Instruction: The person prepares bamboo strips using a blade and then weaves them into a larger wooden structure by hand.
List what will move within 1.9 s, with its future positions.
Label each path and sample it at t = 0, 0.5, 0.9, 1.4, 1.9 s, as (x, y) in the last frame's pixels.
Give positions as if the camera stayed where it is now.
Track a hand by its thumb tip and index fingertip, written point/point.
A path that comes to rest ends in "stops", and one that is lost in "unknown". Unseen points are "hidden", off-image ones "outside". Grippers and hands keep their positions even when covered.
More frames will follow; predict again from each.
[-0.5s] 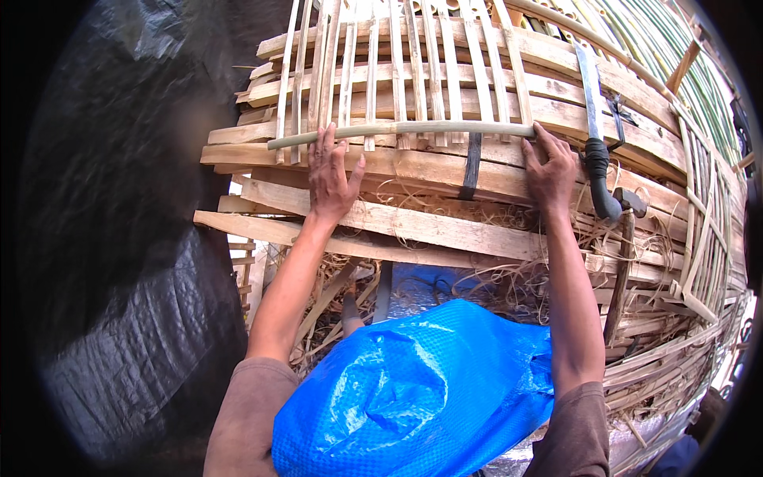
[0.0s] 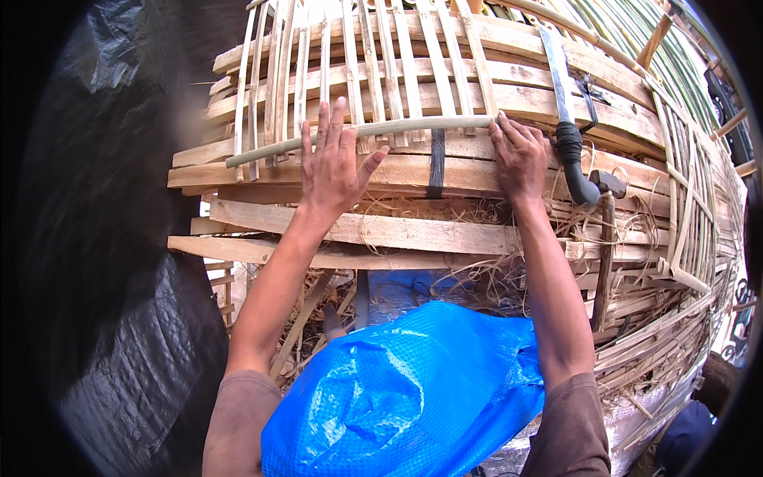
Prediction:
left hand: (380, 151)/(353, 122) (471, 130)/(475, 112) (481, 129)/(483, 109) stops
right hand: (493, 128)/(500, 115) (493, 123)/(508, 110) (497, 113)/(511, 109) stops

